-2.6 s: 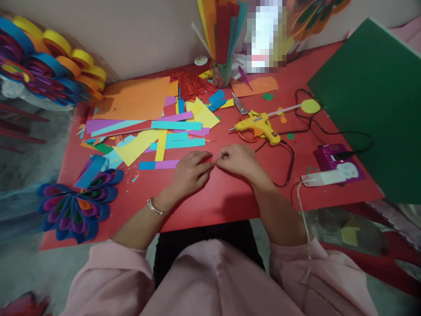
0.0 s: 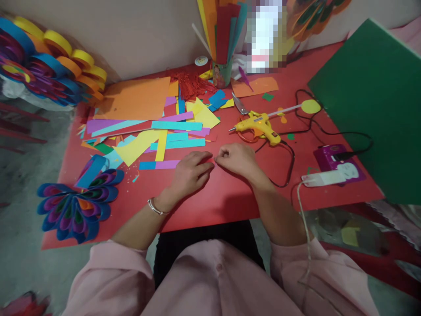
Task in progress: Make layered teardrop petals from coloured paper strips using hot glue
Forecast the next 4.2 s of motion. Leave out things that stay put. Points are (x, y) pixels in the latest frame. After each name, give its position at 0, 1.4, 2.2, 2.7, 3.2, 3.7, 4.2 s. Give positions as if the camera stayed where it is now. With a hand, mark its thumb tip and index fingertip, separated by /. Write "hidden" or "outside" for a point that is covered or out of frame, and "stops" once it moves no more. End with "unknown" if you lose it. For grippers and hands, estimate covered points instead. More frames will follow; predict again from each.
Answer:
left hand: (210, 167)/(214, 167) (211, 164)/(213, 165) (211, 165)/(213, 165) (212, 165)/(214, 165) (212, 166)/(214, 165) (129, 157)/(132, 156) (142, 154)/(144, 154)

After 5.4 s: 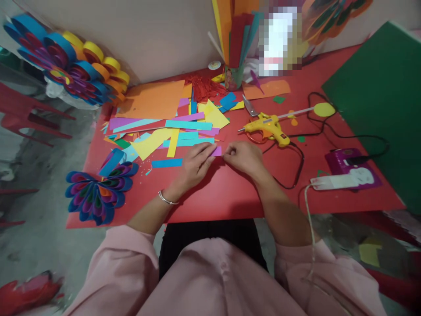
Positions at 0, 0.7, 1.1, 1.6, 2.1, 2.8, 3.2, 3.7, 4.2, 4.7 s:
yellow hot glue gun: (267, 127) (267, 127) (263, 123) (264, 126) (245, 136) (240, 139) (239, 139) (239, 139) (238, 138) (239, 135)
right hand: (226, 155)/(226, 157) (226, 155)/(226, 157) (256, 128)/(260, 128) (258, 132)/(273, 129) (246, 143)/(252, 136) (243, 145)/(245, 138) (242, 144)/(244, 136) (247, 145)/(245, 137) (245, 143)/(244, 135) (245, 140)/(246, 130)

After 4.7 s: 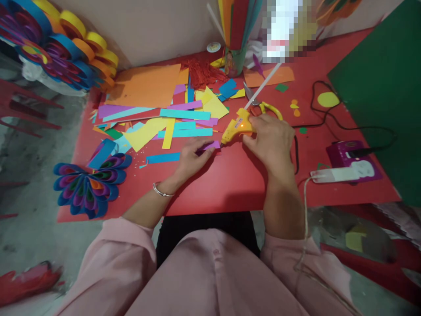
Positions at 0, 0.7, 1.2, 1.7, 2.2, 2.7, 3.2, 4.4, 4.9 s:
purple paper strip: (212, 146) (212, 146) (212, 145) (212, 146) (212, 146) (212, 146) (212, 147) (215, 152) (217, 152)
yellow hot glue gun: (239, 126) (241, 125) (240, 126) (240, 128) (240, 130) (240, 129) (240, 127) (268, 117) (268, 117)
left hand: (214, 147)/(216, 142) (215, 147)/(216, 142) (213, 147)/(215, 143) (213, 147)/(215, 143) (214, 147)/(215, 143) (213, 148)/(215, 143) (214, 147)/(215, 143) (216, 153)/(218, 149) (217, 153)/(219, 150)
right hand: (245, 131)/(247, 121) (246, 130)/(246, 118) (246, 130)/(247, 121) (247, 133)/(246, 124) (247, 135)/(245, 129) (247, 134)/(246, 129) (247, 131)/(247, 123) (236, 147)/(225, 135) (231, 149)/(220, 143)

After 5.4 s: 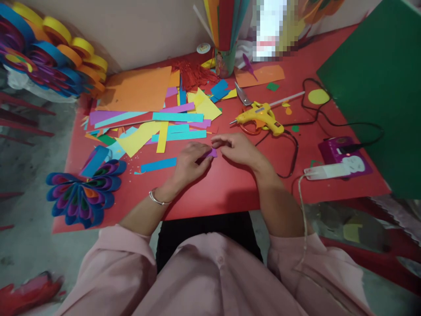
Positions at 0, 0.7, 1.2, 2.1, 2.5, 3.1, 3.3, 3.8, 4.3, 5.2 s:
left hand: (212, 155)/(214, 152) (212, 156)/(214, 154) (210, 157)/(213, 154) (212, 158)/(214, 155) (213, 162)/(216, 158) stops
right hand: (223, 151)/(208, 142) (220, 149)/(217, 149) (220, 150)/(217, 150) (220, 150)/(217, 151) (219, 150)/(217, 151) (220, 150)/(217, 151) (220, 150)/(217, 151) (220, 150)/(217, 151) (219, 149)/(217, 151) (219, 135)/(218, 137)

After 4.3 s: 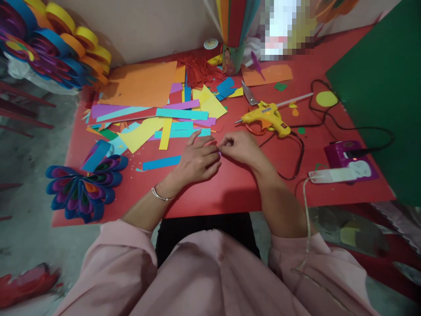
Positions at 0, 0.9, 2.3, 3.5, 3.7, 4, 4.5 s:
right hand: (222, 148)/(221, 150) (224, 134)/(223, 136) (210, 128)/(215, 141) (248, 109)/(264, 74) (249, 109)/(262, 76) (252, 105)/(258, 78) (271, 101)/(284, 71)

